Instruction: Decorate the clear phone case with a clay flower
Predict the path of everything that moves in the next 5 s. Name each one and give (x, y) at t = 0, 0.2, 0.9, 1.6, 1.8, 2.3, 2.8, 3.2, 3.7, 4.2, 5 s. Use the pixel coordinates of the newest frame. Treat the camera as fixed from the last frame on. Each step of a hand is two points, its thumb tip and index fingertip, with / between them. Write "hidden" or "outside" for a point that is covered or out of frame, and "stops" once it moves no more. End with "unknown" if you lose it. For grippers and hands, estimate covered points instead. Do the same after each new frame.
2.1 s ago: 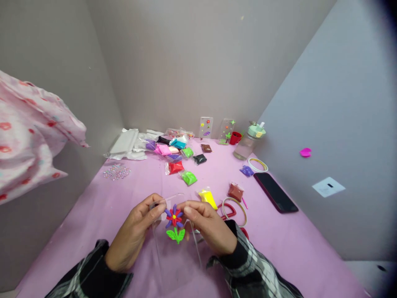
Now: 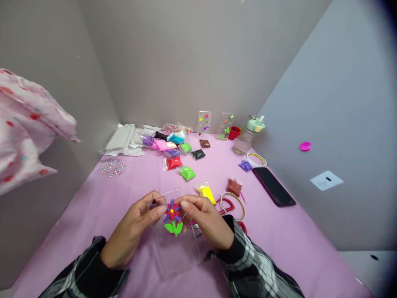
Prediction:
clear phone case with clay flower: (174, 233) (174, 233) (173, 236) (172, 235) (170, 233) (169, 233) (168, 235) (168, 232) (169, 233) (168, 227) (170, 228)
left hand: (166, 204)/(165, 210) (167, 205)/(165, 210) (166, 208)/(162, 211) (156, 199)/(160, 208) (157, 199)/(159, 212) (161, 202)/(160, 216) (162, 201)/(160, 216) (158, 197)/(158, 214) (160, 198)/(160, 215) (157, 194)/(159, 209) (158, 196)/(160, 210)
right hand: (180, 202)/(169, 212) (179, 203)/(168, 212) (174, 210)/(164, 220) (176, 204)/(172, 217) (181, 199)/(176, 206) (174, 214)/(180, 209) (179, 204)/(178, 210) (178, 205)/(176, 210) (175, 210)/(178, 210) (172, 218)/(177, 214) (171, 218)/(178, 216)

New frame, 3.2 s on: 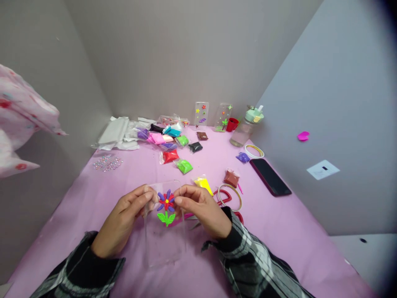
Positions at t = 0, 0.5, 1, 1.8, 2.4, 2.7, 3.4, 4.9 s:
clear phone case with clay flower: (164, 224) (166, 225) (165, 219) (167, 220) (167, 219) (167, 220) (167, 208) (164, 207)
left hand: (154, 191)/(154, 207) (156, 192)/(156, 209) (152, 187)/(154, 202) (154, 189)/(156, 204) (153, 189)/(156, 203) (153, 188)/(156, 202) (137, 181)/(136, 174) (158, 197)/(158, 193)
right hand: (174, 198)/(172, 202) (171, 202)/(175, 203) (168, 211)/(173, 207) (167, 211)/(174, 208) (173, 197)/(173, 208) (169, 205)/(173, 208) (180, 188)/(176, 196) (174, 191)/(169, 200)

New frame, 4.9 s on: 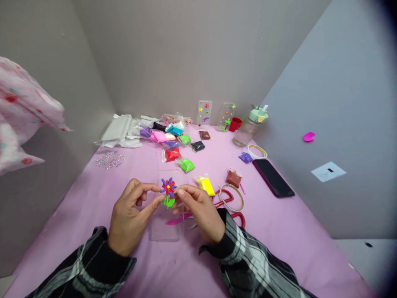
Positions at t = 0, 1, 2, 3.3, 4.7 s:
clear phone case with clay flower: (166, 205) (165, 205) (164, 207) (160, 210) (158, 211)
purple clay petal: (163, 190) (162, 190) (143, 187) (135, 185) (159, 191)
left hand: (161, 195)/(161, 191) (157, 192)/(158, 195) (142, 186)/(140, 188) (138, 178)/(146, 180) (158, 192)/(156, 190)
right hand: (177, 189)/(172, 198) (177, 190)/(172, 198) (175, 191)/(173, 198) (170, 198)/(170, 197) (178, 191)/(179, 182)

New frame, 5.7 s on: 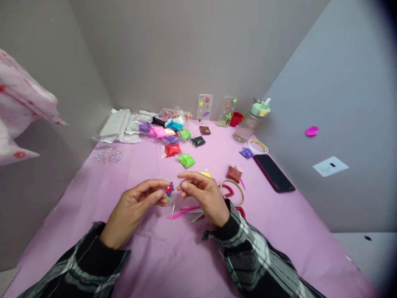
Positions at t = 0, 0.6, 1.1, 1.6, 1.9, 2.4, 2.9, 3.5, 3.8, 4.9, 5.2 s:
purple clay petal: (164, 190) (159, 187) (155, 182) (151, 183) (152, 181) (155, 181) (152, 180) (150, 180) (152, 182) (163, 188) (163, 188)
left hand: (163, 191)/(166, 186) (159, 187)/(159, 183) (154, 182)/(155, 180) (150, 180)/(151, 194) (153, 180)/(153, 187) (156, 181)/(155, 184) (158, 182)/(152, 179) (154, 182)/(151, 178) (150, 182)/(150, 185) (161, 189)/(164, 187) (161, 189)/(163, 186)
right hand: (181, 184)/(179, 178) (179, 189)/(176, 187) (180, 185)/(178, 187) (182, 182)/(180, 187) (182, 191)/(182, 198) (184, 194)/(176, 194) (178, 188)/(176, 190) (173, 193)/(175, 190) stops

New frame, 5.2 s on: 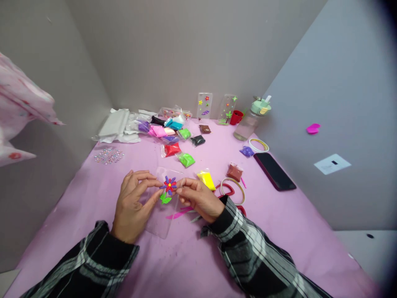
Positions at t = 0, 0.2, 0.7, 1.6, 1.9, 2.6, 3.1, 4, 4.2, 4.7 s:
second purple clay petal: hidden hidden hidden hidden hidden hidden (181, 179) (176, 184) (178, 184) (175, 187)
left hand: (162, 189)/(163, 185) (161, 188)/(163, 185) (161, 189)/(165, 187) (160, 187)/(154, 180) (165, 187)/(155, 168) (159, 180)/(159, 185) (157, 180)/(159, 183) (160, 182)/(161, 184) stops
right hand: (175, 191)/(177, 189) (175, 192)/(177, 190) (175, 192)/(177, 190) (173, 195)/(175, 191) (173, 195)/(175, 192) (183, 187)/(182, 178) (188, 185)/(187, 178) (177, 186)/(173, 186) (180, 186)/(175, 182) (177, 187)/(175, 191)

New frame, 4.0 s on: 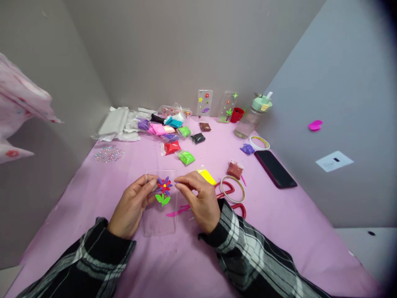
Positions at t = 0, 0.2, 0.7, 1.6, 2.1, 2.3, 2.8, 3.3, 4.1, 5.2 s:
clear phone case with clay flower: (160, 203) (160, 203) (161, 203) (163, 205) stops
left hand: (159, 179)/(161, 182) (159, 180)/(162, 182) (161, 180)/(161, 184) (162, 180)/(162, 186) (161, 181)/(161, 187) (160, 180)/(161, 184) (161, 182)/(162, 185) (163, 181)/(164, 185) (165, 183)/(166, 185) (168, 186)/(167, 185)
right hand: (177, 184)/(173, 183) (180, 184)/(175, 180) (176, 185)/(175, 189) (174, 188)/(174, 190) (176, 185)/(176, 189) (175, 185)/(174, 187) (175, 184)/(180, 186) (176, 183)/(183, 180) (175, 185)/(180, 180) (171, 191)/(176, 182)

